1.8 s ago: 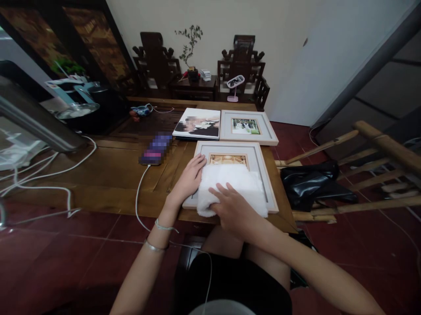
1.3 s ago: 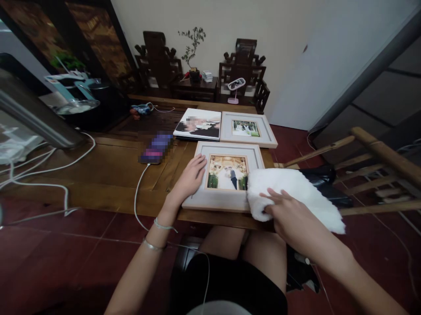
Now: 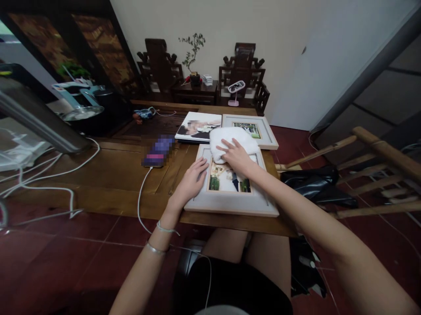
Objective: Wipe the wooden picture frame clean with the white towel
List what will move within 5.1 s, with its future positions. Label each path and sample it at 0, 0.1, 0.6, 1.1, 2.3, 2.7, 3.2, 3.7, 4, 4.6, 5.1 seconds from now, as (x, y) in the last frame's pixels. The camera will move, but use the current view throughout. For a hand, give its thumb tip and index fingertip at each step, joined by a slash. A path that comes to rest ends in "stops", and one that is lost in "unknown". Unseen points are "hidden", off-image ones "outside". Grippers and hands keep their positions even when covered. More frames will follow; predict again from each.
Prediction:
white towel: (232, 144) (246, 145) (276, 168) (278, 204) (252, 192) (247, 151) (250, 200) (226, 151) (223, 163) (259, 194) (228, 194)
left hand: (207, 171)/(211, 165) (207, 171)/(211, 164) (207, 170)/(211, 164) (207, 170)/(211, 164) (207, 170)/(211, 164) (207, 170)/(212, 164) (207, 170)/(212, 164) (204, 164)/(204, 149) (201, 166)/(202, 147) (208, 166)/(214, 163) (207, 166)/(212, 164)
right hand: (226, 158)/(222, 160) (237, 157)/(233, 160) (269, 182)/(257, 182) (271, 225)/(251, 223) (245, 213)/(230, 208) (243, 164)/(232, 163) (247, 226)/(230, 222) (215, 165)/(210, 163) (204, 176)/(203, 172) (238, 215)/(236, 219) (213, 219)/(209, 215)

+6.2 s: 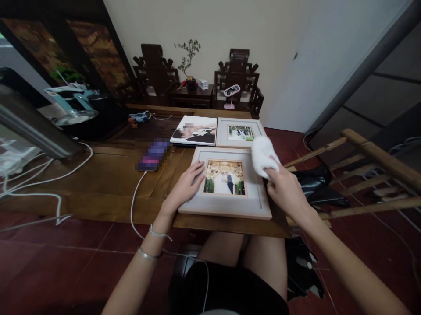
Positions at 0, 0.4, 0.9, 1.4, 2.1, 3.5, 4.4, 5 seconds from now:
white towel: (265, 158) (218, 149) (261, 150) (274, 191) (260, 165) (253, 164) (242, 151) (245, 190)
right hand: (273, 183)/(258, 175) (212, 161)/(209, 161) (256, 162)/(249, 165) (279, 214)/(259, 213) (256, 180)/(243, 175) (246, 180)/(238, 179) (239, 165)/(230, 165) (248, 207)/(232, 207)

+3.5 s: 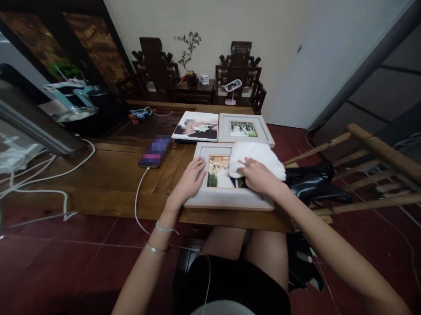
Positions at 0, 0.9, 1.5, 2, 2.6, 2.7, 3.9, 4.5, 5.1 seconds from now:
white towel: (256, 160) (245, 147) (249, 186) (246, 151) (239, 170) (239, 161) (224, 153) (253, 189) (230, 186)
right hand: (249, 176)/(241, 175) (242, 161)/(233, 161) (251, 203)/(235, 203) (242, 166)/(232, 163) (237, 188)/(221, 184) (237, 176)/(222, 173) (214, 167)/(209, 166) (248, 210)/(234, 209) (223, 210)/(214, 207)

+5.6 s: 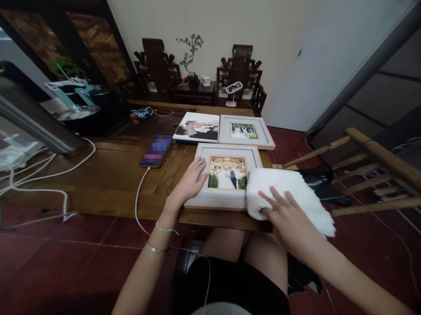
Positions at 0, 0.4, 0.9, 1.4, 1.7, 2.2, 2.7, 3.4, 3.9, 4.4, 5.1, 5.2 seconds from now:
white towel: (287, 199) (269, 161) (222, 144) (265, 149) (274, 175) (266, 196) (249, 151) (254, 182) (250, 156) (250, 190) (244, 165) (247, 175)
right hand: (275, 218)/(258, 212) (271, 175)/(256, 168) (215, 158)/(211, 159) (267, 162)/(253, 161) (275, 192)/(261, 192) (287, 209)/(261, 209) (244, 164)/(238, 165) (252, 200)/(237, 195) (244, 170)/(235, 168) (244, 212)/(230, 207) (239, 181)/(227, 177) (241, 193)/(229, 190)

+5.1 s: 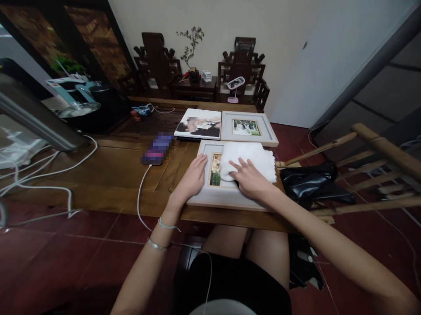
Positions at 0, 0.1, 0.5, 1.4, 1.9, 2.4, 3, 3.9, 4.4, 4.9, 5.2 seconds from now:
white towel: (247, 163) (250, 173) (243, 180) (235, 189) (228, 152) (221, 184) (261, 192) (297, 193) (269, 150) (233, 143) (267, 148)
left hand: (205, 169)/(210, 158) (205, 169)/(211, 158) (204, 169)/(211, 159) (205, 168)/(210, 158) (206, 163)/(208, 151) (189, 157)/(204, 149) (211, 167)/(212, 160) stops
right hand: (242, 179)/(230, 175) (244, 191)/(232, 188) (239, 200)/(226, 196) (227, 207)/(218, 208) (214, 165)/(210, 163) (207, 205)/(202, 203) (244, 210)/(237, 210) (277, 207)/(265, 207) (259, 159)/(252, 156) (227, 158)/(222, 160) (261, 162)/(250, 163)

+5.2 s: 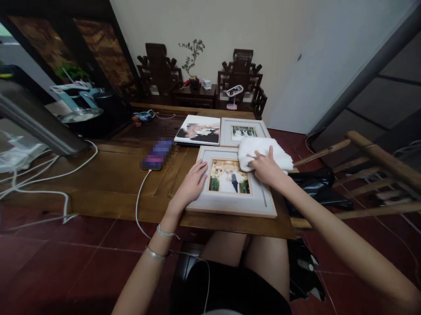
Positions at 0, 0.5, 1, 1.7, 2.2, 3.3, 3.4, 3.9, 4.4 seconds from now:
white towel: (264, 154) (254, 192) (249, 153) (244, 173) (246, 172) (246, 190) (245, 196) (224, 160) (227, 186)
left hand: (207, 174)/(211, 165) (207, 174)/(210, 166) (207, 174)/(209, 166) (207, 175)/(210, 166) (207, 174)/(210, 166) (207, 174)/(211, 166) (207, 174)/(210, 166) (205, 170)/(207, 156) (204, 169)/(207, 158)
right hand: (258, 168)/(248, 168) (273, 212)/(252, 211) (244, 166)/(237, 166) (243, 189)/(227, 183) (244, 188)/(229, 187) (245, 211)/(228, 210) (244, 218)/(227, 217) (211, 173)/(206, 169) (218, 207)/(214, 207)

